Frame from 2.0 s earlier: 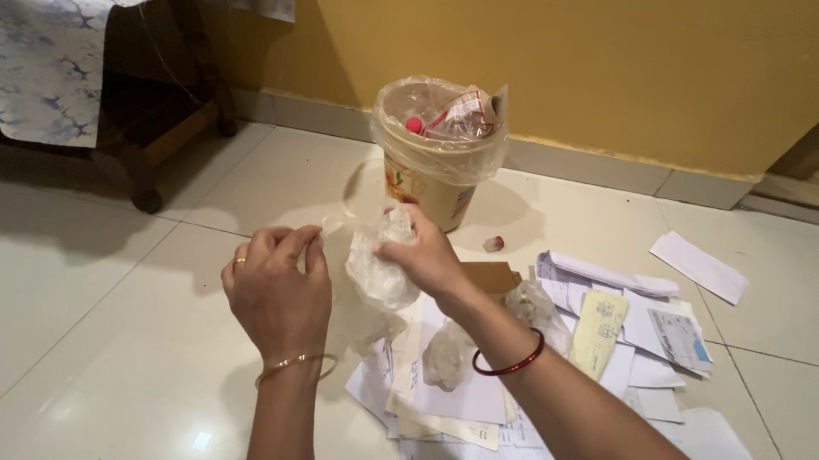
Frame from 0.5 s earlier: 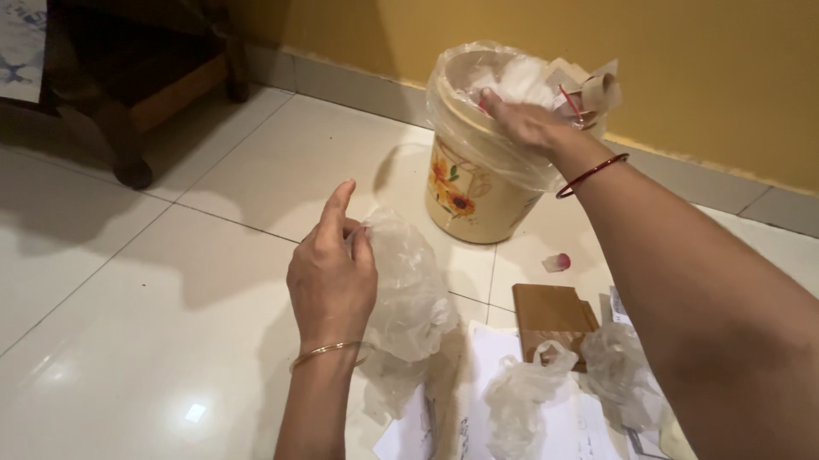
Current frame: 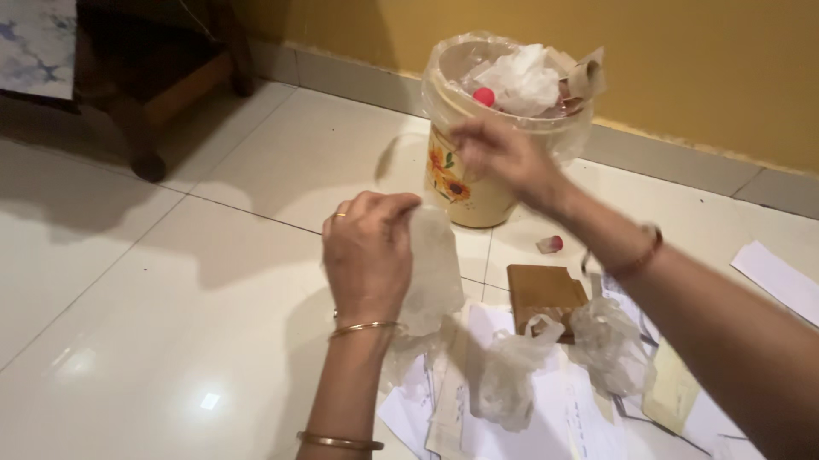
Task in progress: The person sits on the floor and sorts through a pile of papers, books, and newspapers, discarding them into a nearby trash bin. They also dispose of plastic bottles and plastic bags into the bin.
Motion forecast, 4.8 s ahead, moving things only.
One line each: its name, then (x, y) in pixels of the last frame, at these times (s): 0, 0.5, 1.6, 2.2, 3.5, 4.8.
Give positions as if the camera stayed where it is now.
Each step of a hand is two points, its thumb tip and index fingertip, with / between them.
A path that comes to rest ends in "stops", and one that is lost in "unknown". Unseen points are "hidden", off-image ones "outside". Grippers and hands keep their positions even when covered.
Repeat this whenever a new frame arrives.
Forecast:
large translucent plastic bag: (431, 271) (516, 298) (489, 369) (471, 332) (513, 71) (500, 92)
left hand: (407, 211)/(414, 206) (493, 265)/(437, 209) (496, 319)/(468, 313) (464, 283)/(454, 258) (355, 218)/(343, 199) (360, 232)/(356, 221)
right hand: (459, 150)/(449, 129) (580, 255)/(556, 234) (571, 285)/(559, 234) (488, 348)/(486, 266) (599, 8)/outside (504, 87)/(512, 103)

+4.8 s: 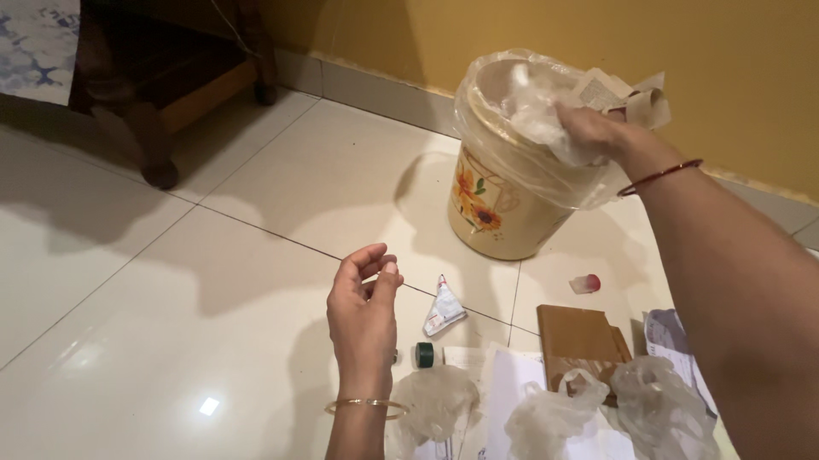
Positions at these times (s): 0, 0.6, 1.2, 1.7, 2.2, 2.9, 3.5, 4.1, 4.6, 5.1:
large translucent plastic bag: (543, 115) (533, 110) (529, 100) (537, 122) stops
small translucent plastic bag with handles: (553, 419) (553, 419) (553, 419) (553, 419) (553, 419) (492, 423) (503, 402) (505, 456) (513, 411) (510, 435)
left hand: (390, 266)/(385, 251) (385, 266)/(381, 251) (383, 253)/(377, 238) (427, 296)/(418, 270) outside/(444, 437) outside/(457, 430) outside/(480, 425) (452, 423)/(453, 405) (442, 402)/(412, 371) (494, 440)/(485, 409)
right hand: (549, 110)/(555, 127) (519, 139)/(531, 132) (555, 97)/(547, 115) (675, 302)/(655, 282) outside/(598, 449) outside/(516, 449) outside/(555, 429) outside/(564, 459) (605, 444)/(592, 424) (572, 453)/(544, 457)

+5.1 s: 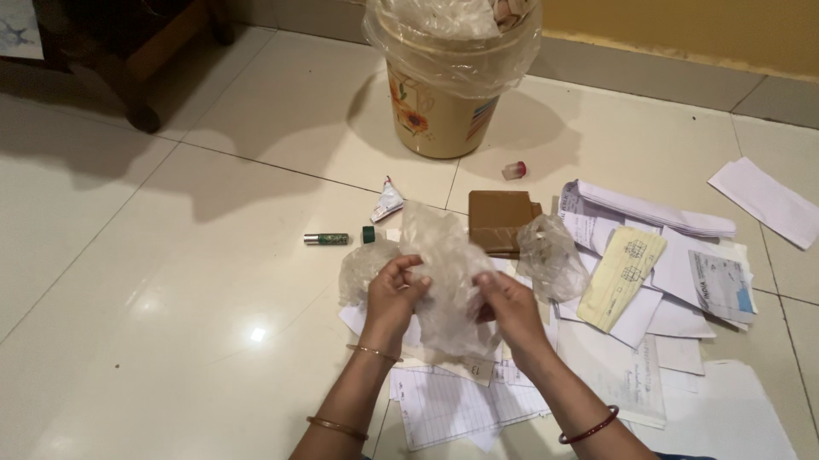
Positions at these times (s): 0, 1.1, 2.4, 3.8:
small translucent plastic bag with handles: (447, 279) (472, 264) (467, 42) outside
left hand: (429, 279)/(423, 260) (442, 291)/(409, 240) (297, 124)/(295, 115) unknown
right hand: (484, 277)/(468, 286) (501, 278)/(502, 256) (486, 55)/(485, 29) (452, 0)/(467, 29)

